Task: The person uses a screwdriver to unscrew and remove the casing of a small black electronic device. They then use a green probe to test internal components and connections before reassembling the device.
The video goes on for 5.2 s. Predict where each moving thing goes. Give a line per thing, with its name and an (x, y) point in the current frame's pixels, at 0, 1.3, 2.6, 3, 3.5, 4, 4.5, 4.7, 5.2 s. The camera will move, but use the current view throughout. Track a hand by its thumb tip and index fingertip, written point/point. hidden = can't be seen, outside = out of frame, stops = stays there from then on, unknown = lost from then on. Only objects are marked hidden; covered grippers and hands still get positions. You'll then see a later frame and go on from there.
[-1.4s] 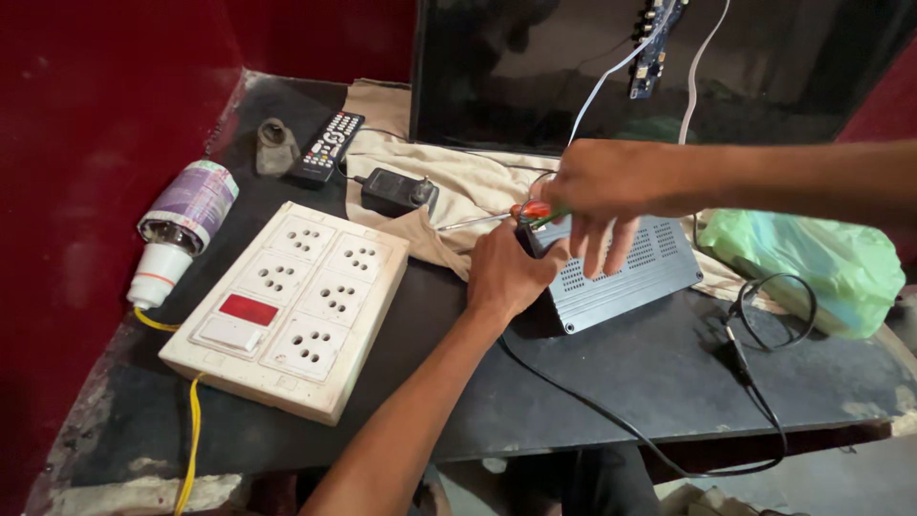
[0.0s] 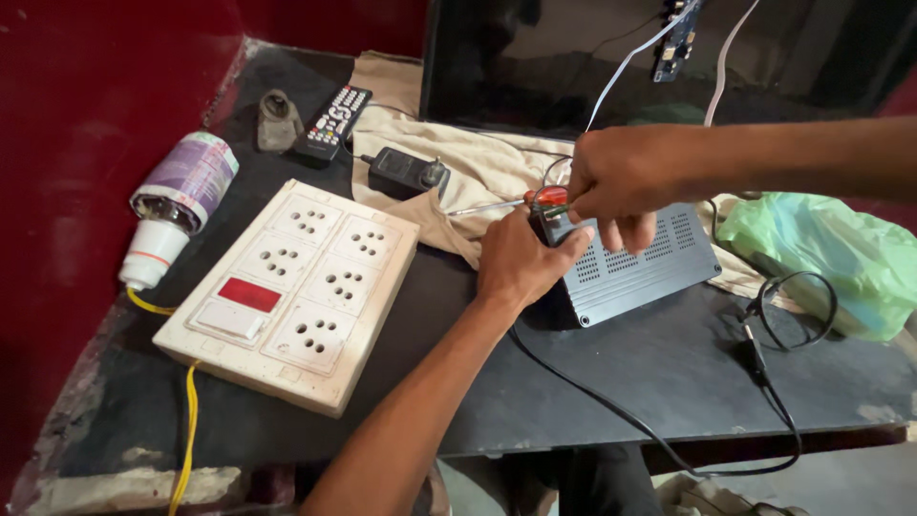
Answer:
green tester screwdriver: (585, 206) (594, 198) (596, 181) (597, 172) (587, 184) (586, 174) stops
left hand: (588, 236)/(549, 226) (595, 232)/(547, 225) (591, 238)/(547, 231) (591, 238)/(548, 229) (576, 239)/(541, 232) (586, 238)/(543, 246) (588, 240)/(533, 234) (585, 242)/(535, 241) (589, 239)/(544, 238)
right hand: (575, 214)/(598, 227) (611, 206)/(614, 197) (602, 160)/(616, 129) (588, 159)/(600, 121) (628, 145)/(608, 158) (634, 136)/(603, 168) (557, 168)/(583, 132) (569, 158)/(585, 123) (591, 151)/(600, 114)

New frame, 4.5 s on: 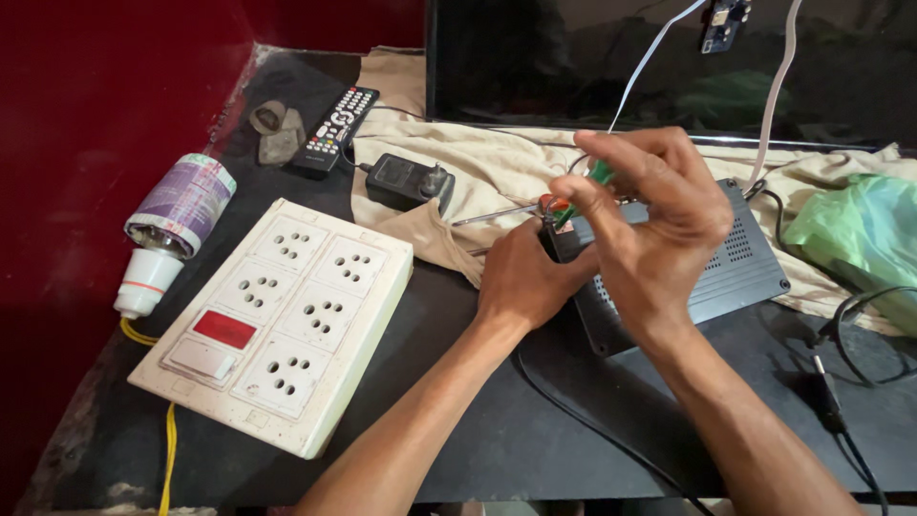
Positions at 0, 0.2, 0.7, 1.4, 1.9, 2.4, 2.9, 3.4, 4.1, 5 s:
green tester screwdriver: (586, 191) (588, 186) (594, 187) (596, 188) (628, 216) (623, 228) (640, 220) (631, 224) (643, 226) (633, 215)
left hand: (610, 253)/(551, 244) (607, 256)/(553, 251) (611, 254)/(562, 249) (611, 250)/(564, 244) (618, 240)/(560, 207) (616, 235)/(560, 215) (620, 245)/(561, 219) (621, 235)/(559, 215) (629, 234)/(557, 220) (622, 234)/(564, 220)
right hand: (560, 181)/(589, 138) (576, 167)/(592, 124) (602, 158)/(610, 113) (587, 160)/(586, 128) (623, 205)/(612, 221) (594, 232)/(612, 268) (655, 237)/(645, 226) (624, 233)/(630, 255) (617, 227)/(610, 261) (626, 233)/(586, 218)

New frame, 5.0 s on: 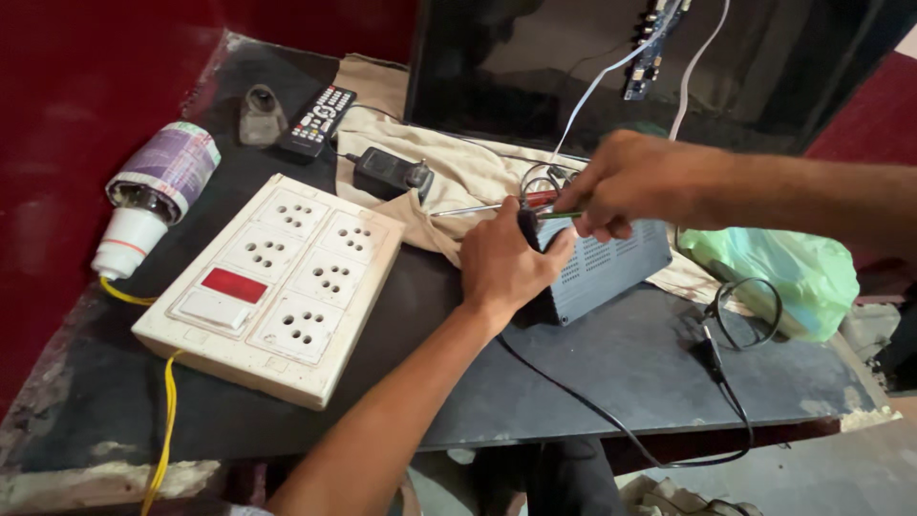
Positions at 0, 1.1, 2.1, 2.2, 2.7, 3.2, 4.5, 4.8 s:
green tester screwdriver: (587, 212) (582, 201) (578, 209) (578, 210) (576, 212) (577, 182) (567, 193) (564, 194)
right hand: (583, 224)/(549, 215) (571, 226)/(534, 207) (579, 199)/(594, 227) (568, 222)/(575, 250) (596, 210)/(584, 185) (567, 186)/(568, 141) (563, 174)/(582, 136) (562, 168)/(586, 124)

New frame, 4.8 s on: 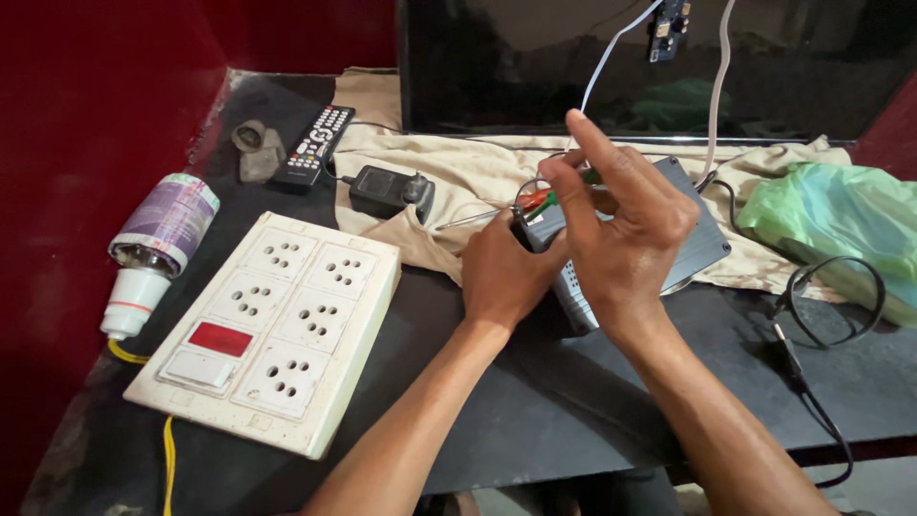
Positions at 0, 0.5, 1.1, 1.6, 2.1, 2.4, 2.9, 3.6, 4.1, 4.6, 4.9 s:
dark grey vented set-top box: (623, 244) (628, 245) (630, 242) (625, 243) (613, 250) (609, 254) (618, 249) (612, 251) (619, 258) (635, 315) (635, 327)
green tester screwdriver: (559, 195) (564, 184) (563, 183) (564, 185) (611, 214) (612, 232) (604, 222) (599, 214) (752, 208) (734, 212) (717, 191)
left hand: (581, 230)/(537, 223) (578, 234)/(534, 231) (579, 231)/(535, 231) (581, 229)/(540, 227) (591, 236)/(546, 207) (585, 242)/(561, 199) (587, 231)/(550, 214) (581, 237)/(554, 202) (550, 231)/(560, 222) (624, 273)/(595, 259) (632, 289)/(594, 244)
right hand: (555, 163)/(572, 107) (561, 159)/(564, 105) (557, 171)/(560, 114) (555, 162)/(548, 137) (611, 207)/(607, 206) (594, 209)/(595, 263) (642, 246)/(598, 221) (624, 231)/(571, 205) (768, 221)/(757, 198) (731, 208)/(721, 203) (722, 184)/(710, 183)

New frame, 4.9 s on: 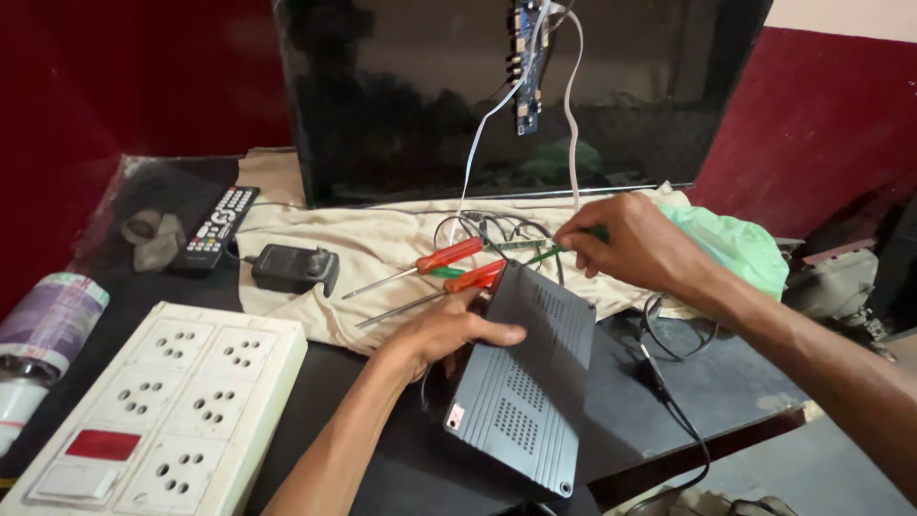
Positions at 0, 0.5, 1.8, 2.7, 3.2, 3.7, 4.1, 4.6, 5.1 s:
green tester screwdriver: (569, 245) (541, 243) (523, 225) (525, 229) (519, 222) stops
left hand: (513, 339)/(486, 297) (516, 345)/(493, 294) (506, 341)/(492, 322) (506, 339)/(499, 321) (507, 340)/(500, 322) (509, 337)/(498, 316) (506, 338)/(503, 306) (507, 335)/(498, 324) (504, 338)/(500, 314)
right hand: (570, 240)/(563, 237) (540, 234)/(538, 233) (518, 226)/(492, 207) (516, 214)/(527, 176) (515, 206)/(524, 168) (509, 211)/(515, 176) (509, 211)/(519, 175) (510, 217)/(520, 182) (511, 208)/(516, 176)

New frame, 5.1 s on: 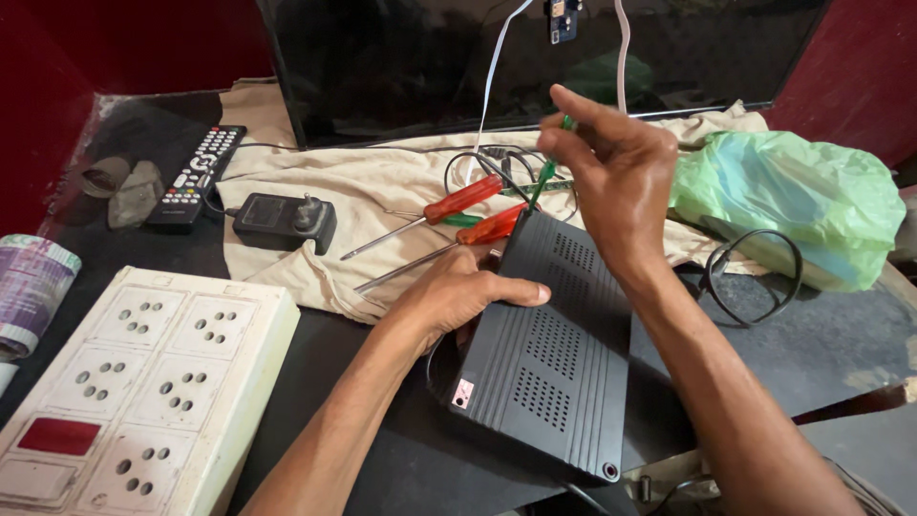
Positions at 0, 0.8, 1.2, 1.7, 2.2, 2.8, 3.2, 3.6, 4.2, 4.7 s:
green tester screwdriver: (552, 159) (553, 159) (556, 155) (555, 154) (558, 158) (610, 139) (705, 209) (706, 205) (687, 219) (678, 218)
left hand: (534, 299)/(531, 268) (537, 299)/(533, 261) (542, 301)/(532, 249) (547, 301)/(534, 253) (536, 301)/(521, 267) (547, 301)/(532, 249) (542, 293)/(534, 271) (546, 291)/(528, 281) stops
right hand: (545, 133)/(553, 87) (549, 133)/(562, 87) (553, 128)/(566, 84) (543, 134)/(562, 85) (554, 132)/(565, 100) (626, 105)/(655, 48) (722, 182)/(749, 134) (714, 180)/(743, 138) (662, 226)/(699, 231) (665, 220)/(693, 233)

